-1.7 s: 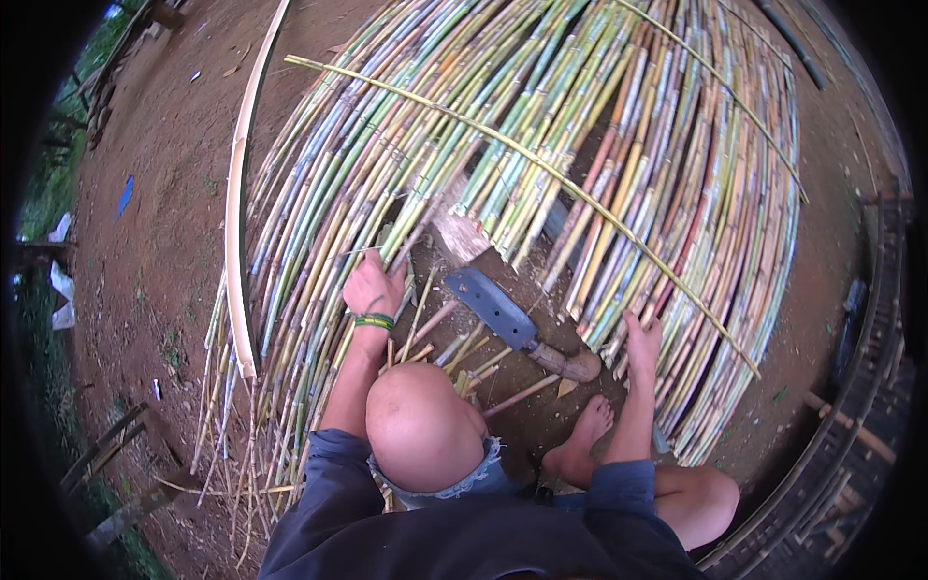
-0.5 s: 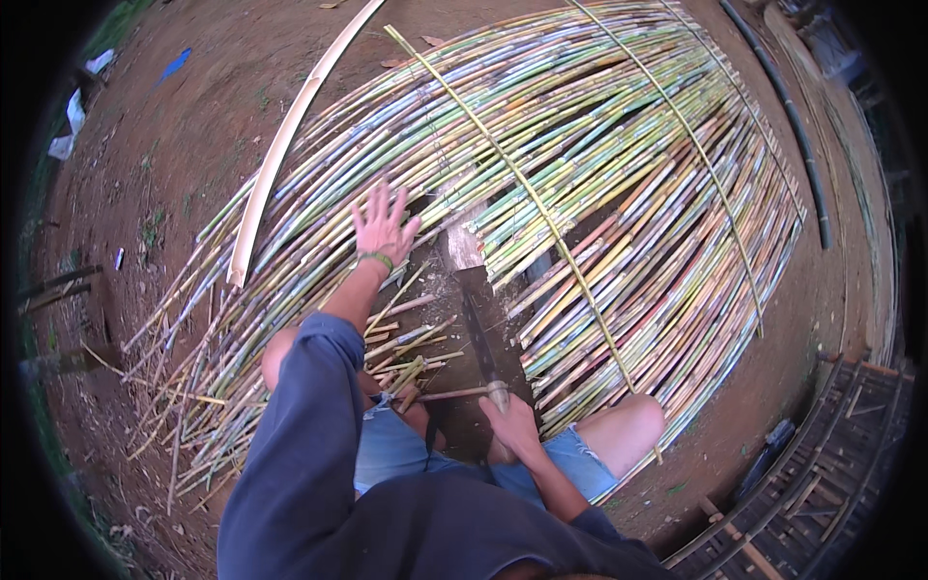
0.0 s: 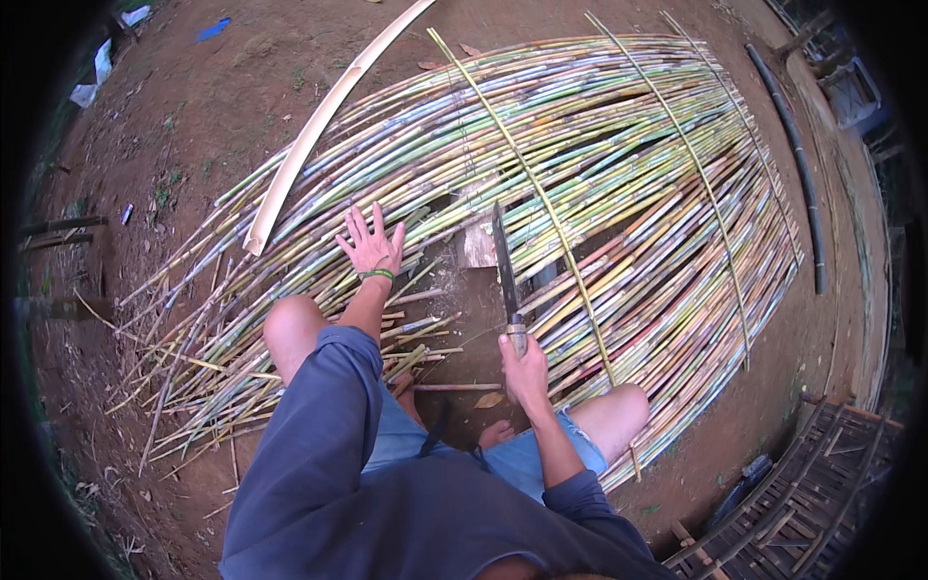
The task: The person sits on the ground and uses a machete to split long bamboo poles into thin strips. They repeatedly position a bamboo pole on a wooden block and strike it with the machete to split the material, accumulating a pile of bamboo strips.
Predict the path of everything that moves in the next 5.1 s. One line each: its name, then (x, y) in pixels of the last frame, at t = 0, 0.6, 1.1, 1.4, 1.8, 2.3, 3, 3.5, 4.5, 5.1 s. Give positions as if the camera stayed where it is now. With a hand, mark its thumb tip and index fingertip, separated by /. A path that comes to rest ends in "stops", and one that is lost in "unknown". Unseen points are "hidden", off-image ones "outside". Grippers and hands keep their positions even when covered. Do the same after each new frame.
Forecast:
machete with wooden handle: (509, 290) (502, 293) (509, 293) (543, 227) (512, 305) (510, 316) (513, 306) (509, 250) (519, 208) (508, 270)
right hand: (506, 338)/(515, 338) (506, 321)/(508, 335) (509, 328)/(519, 337) (532, 302)/(528, 310) (517, 344)/(521, 359) (517, 355)/(522, 366) (514, 345)/(516, 357) (516, 284)/(518, 289) (522, 255)/(521, 284) (518, 285)/(516, 322)

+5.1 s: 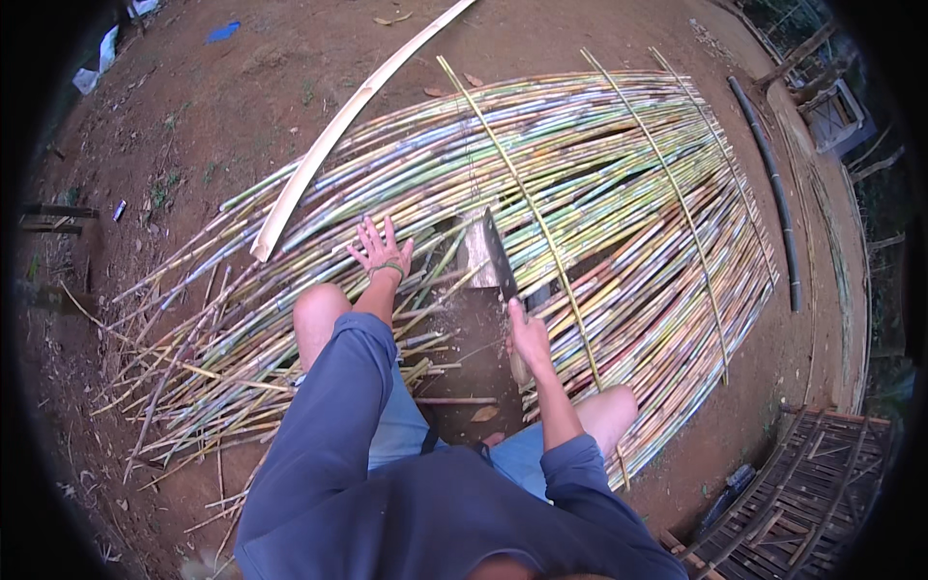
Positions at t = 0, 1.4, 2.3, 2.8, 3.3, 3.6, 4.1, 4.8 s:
machete with wooden handle: (506, 280) (511, 267) (496, 273) (529, 240) (538, 301) (538, 296) (557, 264) (504, 288)
bunch of short green bamboo pieces: hidden hidden hidden (452, 240) (464, 270) (460, 325) (393, 257) hidden
left hand: (412, 238)/(386, 213) (423, 250)/(386, 217) (416, 250)/(384, 217) (492, 289)/(446, 246) (482, 285)/(448, 268) (465, 337)/(448, 321) (389, 278)/(374, 271) (363, 256)/(343, 219)
right hand: (516, 297)/(512, 330) (509, 303)/(502, 330) (501, 287)/(498, 321) (530, 299)/(519, 321) (536, 346)/(530, 360) (522, 348)/(525, 349) (533, 325)/(540, 312) (495, 335)/(504, 332)

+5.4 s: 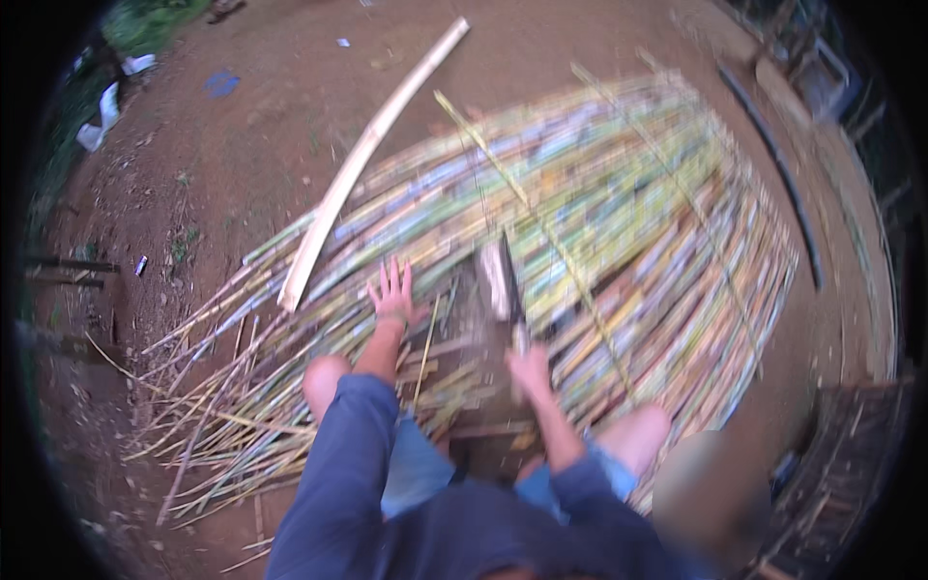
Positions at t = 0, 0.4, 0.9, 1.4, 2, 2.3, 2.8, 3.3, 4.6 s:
machete with wooden handle: (515, 304) (665, 118) (516, 265) (518, 290) (531, 372) (550, 353) (555, 167) (508, 295) (517, 386)
right hand: (513, 349)/(520, 347) (590, 200)/(597, 200) (517, 317)/(520, 318) (519, 316)/(523, 322) (529, 429)/(532, 427) (534, 411)/(543, 406) (531, 259)/(543, 261) (510, 339)/(513, 347) (501, 416)/(528, 399)

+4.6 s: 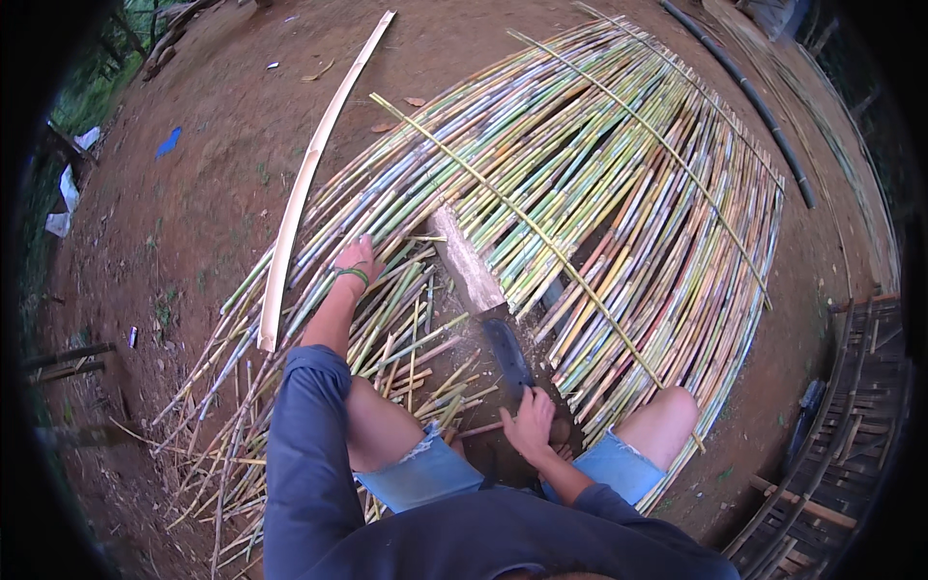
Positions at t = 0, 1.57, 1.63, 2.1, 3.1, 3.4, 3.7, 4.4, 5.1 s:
machete with wooden handle: (518, 374) (505, 340) (505, 340) (524, 372) (487, 289) (508, 67) (480, 270) (579, 80) (665, 14)
wooden chopping block: (465, 261) (428, 210) stops
left hand: (385, 269)/(370, 247) (361, 256)/(358, 241) (366, 255)/(362, 240) (393, 285)/(387, 234) (394, 283)/(370, 230) (378, 284)/(368, 235) (389, 283)/(373, 233) (377, 279)/(376, 233) (375, 281)/(374, 234)
right hand: (507, 408)/(532, 386) (432, 235)/(460, 234) (436, 234)/(462, 232) (516, 411)/(541, 383) (491, 335)/(501, 325) (461, 168)/(473, 156) (483, 313)/(495, 310) (475, 193)/(485, 178) (469, 119)/(485, 109)

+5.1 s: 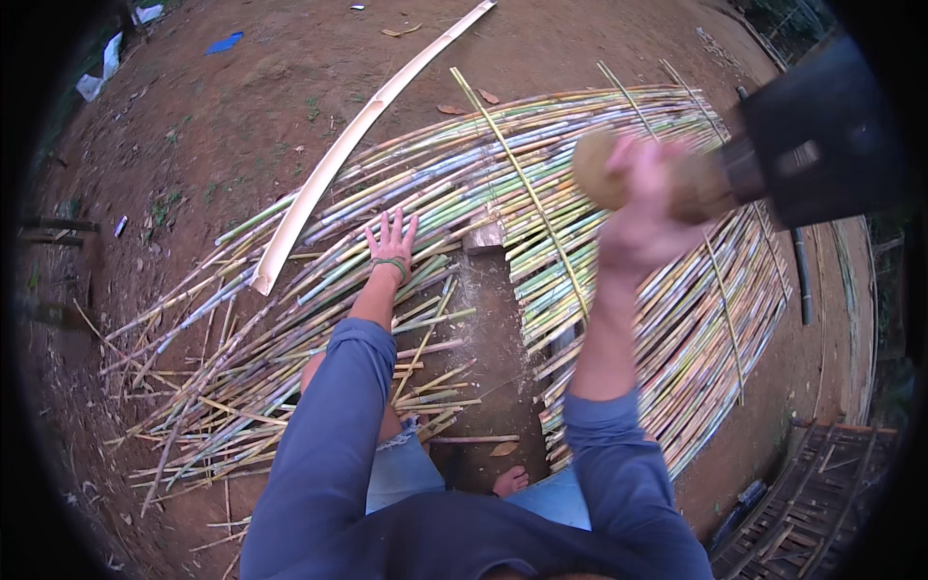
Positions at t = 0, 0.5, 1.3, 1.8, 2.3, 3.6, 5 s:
machete with wooden handle: (783, 152) (554, 217) (611, 141) (505, 291) (535, 216) (516, 352) (514, 234)
left hand: (398, 263)/(413, 217) (403, 264)/(419, 216) (403, 268)/(418, 221) (415, 280)/(421, 224) (422, 289)/(426, 228) (411, 260)/(406, 212) (421, 281)/(415, 235)
right hand: (601, 169)/(613, 164) (532, 300)/(539, 300) (570, 234)/(575, 239) (503, 314)/(511, 309) (516, 245)/(531, 243) (505, 403)/(513, 402) (503, 242)/(505, 250)

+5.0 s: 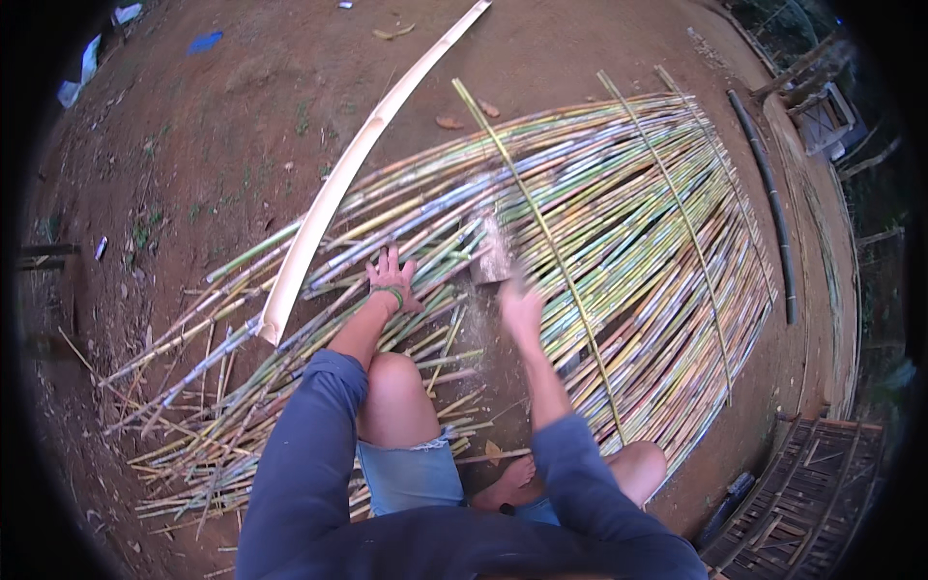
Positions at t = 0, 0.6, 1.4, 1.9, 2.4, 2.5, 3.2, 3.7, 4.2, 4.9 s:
machete with wooden handle: (518, 264) (694, 82) (777, 114) (547, 265) (498, 252) (505, 286) (484, 294) (495, 380) (494, 372) (521, 226)
bunch of long thin bamboo offcuts: hidden hidden (356, 310) (356, 310) (356, 310) (356, 310) (331, 308) (336, 305) (274, 381) (301, 385)
left hand: (420, 309)/(410, 261) (408, 310)/(401, 264) (406, 306)/(400, 271) (400, 298)/(400, 274) (407, 298)/(405, 284) (391, 306)/(384, 290) (389, 307)/(380, 290) (354, 313)/(352, 291) (298, 398)/(277, 378) (385, 375)/(354, 326)
right hand: (512, 280)/(513, 285) (584, 151)/(587, 154) (619, 145)/(625, 147) (531, 344)/(534, 339) (504, 306)/(512, 304) (498, 335)/(498, 334) (493, 353)/(494, 357) (499, 425)/(508, 425) (494, 417)/(501, 416) (517, 291)/(516, 308)

